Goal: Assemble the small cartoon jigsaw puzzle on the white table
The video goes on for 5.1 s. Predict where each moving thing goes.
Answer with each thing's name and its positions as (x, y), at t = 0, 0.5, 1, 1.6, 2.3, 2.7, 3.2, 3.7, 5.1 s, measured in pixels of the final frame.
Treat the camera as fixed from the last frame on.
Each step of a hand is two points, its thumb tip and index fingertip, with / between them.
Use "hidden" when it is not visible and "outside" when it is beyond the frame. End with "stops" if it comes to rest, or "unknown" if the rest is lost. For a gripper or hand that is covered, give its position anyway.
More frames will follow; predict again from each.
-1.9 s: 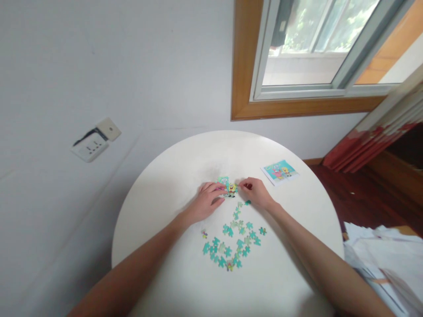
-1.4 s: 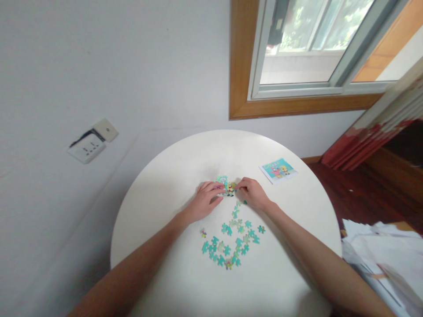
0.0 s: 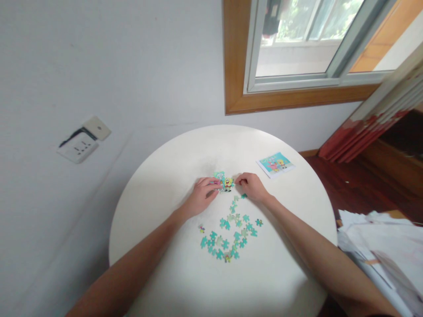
pink and yellow puzzle piece: (202, 229) (202, 229) (202, 229) (202, 229) (202, 229) (203, 229) (205, 207) (206, 196) (214, 192)
left hand: (218, 191)/(224, 187) (220, 197)/(228, 188) (219, 191)/(224, 184) (218, 187)/(222, 183) (205, 209)/(205, 207) (206, 231)/(207, 228) (206, 209)/(204, 211) (207, 201)/(206, 206) (215, 195)/(217, 188)
right hand: (244, 183)/(235, 185) (244, 185)/(233, 185) (245, 185)/(234, 186) (241, 182)/(234, 182) (242, 183)/(238, 180) (244, 179)/(240, 171) stops

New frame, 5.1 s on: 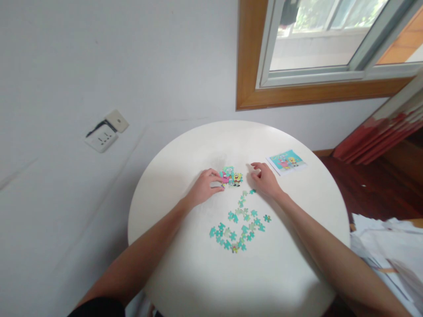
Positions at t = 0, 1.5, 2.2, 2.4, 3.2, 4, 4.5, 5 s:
yellow-green and pink puzzle piece: (234, 248) (234, 248) (234, 248) (234, 248) hidden (230, 182) (228, 183) (226, 183)
right hand: (253, 174)/(251, 165) (253, 175)/(250, 166) (253, 175)/(250, 166) (254, 173)/(250, 165) (237, 251)/(231, 245) (232, 181)/(230, 184) (228, 181)/(226, 184) (228, 183)/(227, 186)

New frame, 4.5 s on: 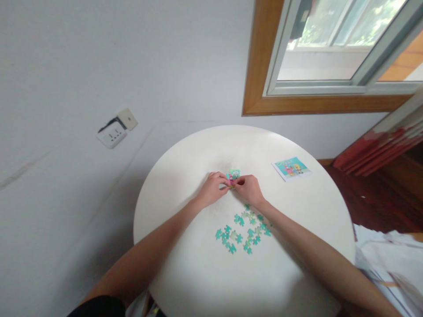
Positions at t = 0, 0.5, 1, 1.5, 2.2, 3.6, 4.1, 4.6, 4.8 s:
right hand: (234, 184)/(232, 186) (234, 186)/(233, 188) (255, 173)/(254, 178) (263, 173)/(262, 179) (263, 181)/(260, 183) stops

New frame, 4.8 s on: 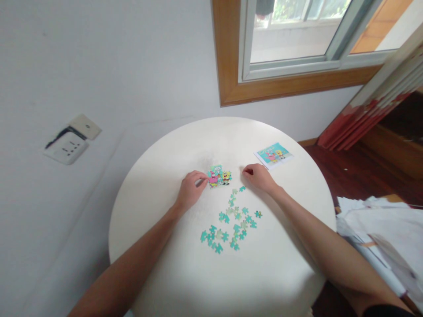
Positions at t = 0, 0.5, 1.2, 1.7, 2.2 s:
right hand: (245, 174)/(244, 176) (245, 207)/(241, 210) (250, 223)/(245, 227) (245, 223)/(243, 223) (246, 226)/(242, 227)

